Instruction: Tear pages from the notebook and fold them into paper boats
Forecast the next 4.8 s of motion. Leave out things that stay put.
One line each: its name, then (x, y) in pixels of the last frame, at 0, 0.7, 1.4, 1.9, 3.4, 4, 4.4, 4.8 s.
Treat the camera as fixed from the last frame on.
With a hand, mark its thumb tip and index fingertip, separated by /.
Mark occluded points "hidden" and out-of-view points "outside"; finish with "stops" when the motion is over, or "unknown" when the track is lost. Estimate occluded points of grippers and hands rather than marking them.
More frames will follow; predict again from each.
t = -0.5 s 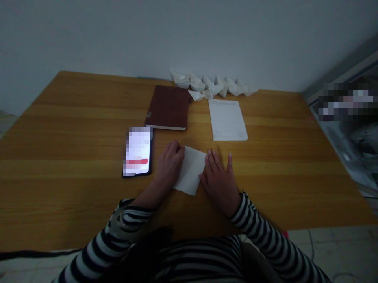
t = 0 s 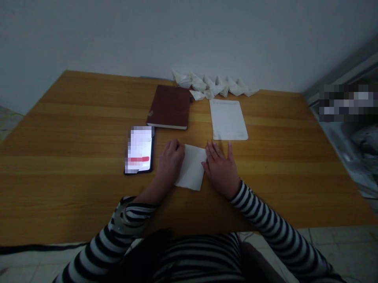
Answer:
folded white notebook page: (191, 167) (190, 167) (192, 168) (192, 167) (191, 166) (190, 163) (189, 162) (189, 155)
left hand: (182, 151)/(183, 152) (181, 149)/(185, 140) (181, 149)/(188, 132) (182, 149)/(188, 132) (197, 203)/(201, 176) (196, 202)/(203, 182) (183, 183)/(199, 173) (166, 172)/(184, 163)
right hand: (202, 162)/(205, 147) (209, 167)/(199, 155) (214, 197)/(200, 185) (205, 203)/(191, 185) (206, 182)/(196, 167) (207, 163)/(205, 149) (207, 161)/(200, 152) (203, 163)/(197, 157)

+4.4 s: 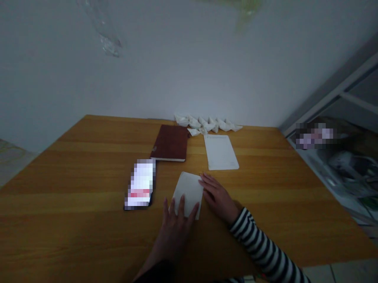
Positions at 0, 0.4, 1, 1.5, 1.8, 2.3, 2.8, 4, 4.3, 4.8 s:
folded white notebook page: (188, 193) (189, 186) (193, 172) (190, 174) (191, 173) (190, 176) (192, 178) (187, 199) stops
left hand: (182, 217)/(198, 204) (167, 204)/(183, 195) (175, 187)/(177, 173) (184, 183)/(184, 174) (187, 173)/(185, 169) (181, 171)/(175, 165) (183, 172)/(188, 179) (192, 187)/(195, 186) (194, 183)/(197, 184) (193, 183)/(196, 182)
right hand: (206, 192)/(198, 182) (202, 193)/(195, 188) (205, 176)/(199, 179) (202, 178)/(198, 181) (201, 177)/(206, 189) (202, 175)/(206, 188) (204, 174)/(203, 187) (195, 188)/(202, 198) (197, 185)/(203, 195) (196, 185)/(203, 195)

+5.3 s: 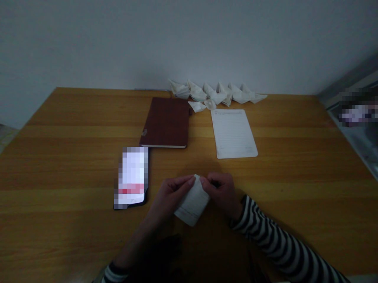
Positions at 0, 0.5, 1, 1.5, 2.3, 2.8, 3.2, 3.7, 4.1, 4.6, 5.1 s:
folded white notebook page: (193, 202) (194, 195) (191, 193) (192, 190) (193, 202) (192, 190) (204, 181) (205, 182) (201, 182) (198, 181) (198, 183)
left hand: (197, 180)/(202, 179) (192, 176)/(195, 172) (188, 174)/(191, 173) (184, 172)/(188, 170) (182, 177)/(183, 185) (178, 170)/(178, 176) (185, 181)/(193, 169) (195, 191)/(195, 178) (197, 197)/(197, 179) (193, 184)/(195, 177) (194, 182)/(192, 173)
right hand: (201, 180)/(212, 192) (198, 182)/(200, 182) (202, 174)/(200, 184) (203, 172)/(199, 181) (197, 193)/(204, 205) (207, 188)/(198, 171) (212, 181)/(205, 176) (211, 184)/(206, 170) (204, 199)/(197, 182) (202, 186)/(197, 183) (199, 182)/(200, 185)

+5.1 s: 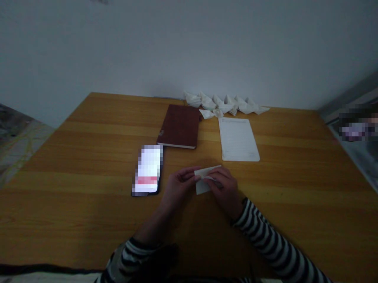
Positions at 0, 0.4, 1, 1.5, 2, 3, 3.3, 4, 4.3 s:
left hand: (201, 177)/(199, 170) (203, 177)/(199, 178) (200, 170)/(200, 167) (203, 174)/(202, 170) (202, 173)/(202, 172) (203, 174)/(203, 169) (202, 173)/(204, 171) (203, 173)/(207, 173) (204, 172)/(208, 171)
right hand: (206, 178)/(206, 181) (211, 176)/(210, 179) (209, 173)/(210, 178) (210, 172)/(211, 177) (211, 171)/(212, 177) (212, 172)/(211, 170) (211, 172)/(210, 171) (211, 172)/(213, 179) (213, 170)/(216, 178)

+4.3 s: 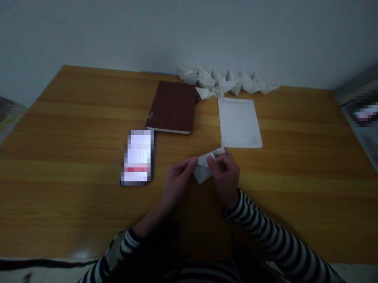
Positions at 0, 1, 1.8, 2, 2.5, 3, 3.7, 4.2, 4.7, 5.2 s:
folded white notebook page: (205, 166) (205, 167) (209, 185) (207, 184) (205, 190) (205, 179) (201, 165) (200, 157) (205, 163) (201, 159)
left hand: (199, 160)/(204, 160) (200, 161)/(202, 159) (207, 168)/(206, 179) (205, 165)/(202, 176) (205, 168)/(200, 181) (207, 177)/(205, 178) (209, 173)/(208, 173) (195, 159)/(185, 146) (197, 166)/(198, 156) (201, 170)/(199, 156)
right hand: (209, 158)/(213, 167) (208, 159)/(213, 167) (208, 171)/(211, 177) (206, 170)/(210, 179) (203, 175)/(211, 183) (210, 164)/(212, 173) (214, 157)/(212, 165) (208, 157)/(212, 151) (213, 164)/(211, 156) (210, 167)/(208, 158)

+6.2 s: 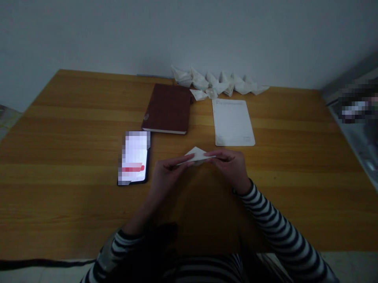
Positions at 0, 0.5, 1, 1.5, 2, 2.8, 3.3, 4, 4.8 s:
folded white notebook page: (197, 156) (199, 160) (201, 166) (201, 165) (200, 165) (200, 163) (203, 167) (200, 166) (200, 162)
left hand: (192, 164)/(192, 155) (194, 167)/(199, 153) (198, 168)/(202, 158) (195, 168)/(199, 160) (195, 169)/(198, 160) (195, 170)/(201, 162) (196, 169)/(199, 164) (196, 171)/(201, 165) (194, 171)/(194, 161)
right hand: (206, 159)/(205, 156) (202, 162)/(202, 157) (206, 160)/(209, 157) (203, 163)/(207, 159) (204, 162)/(208, 159) (205, 163)/(211, 163) (205, 167)/(208, 165) (206, 165)/(209, 169) (218, 161)/(217, 169)

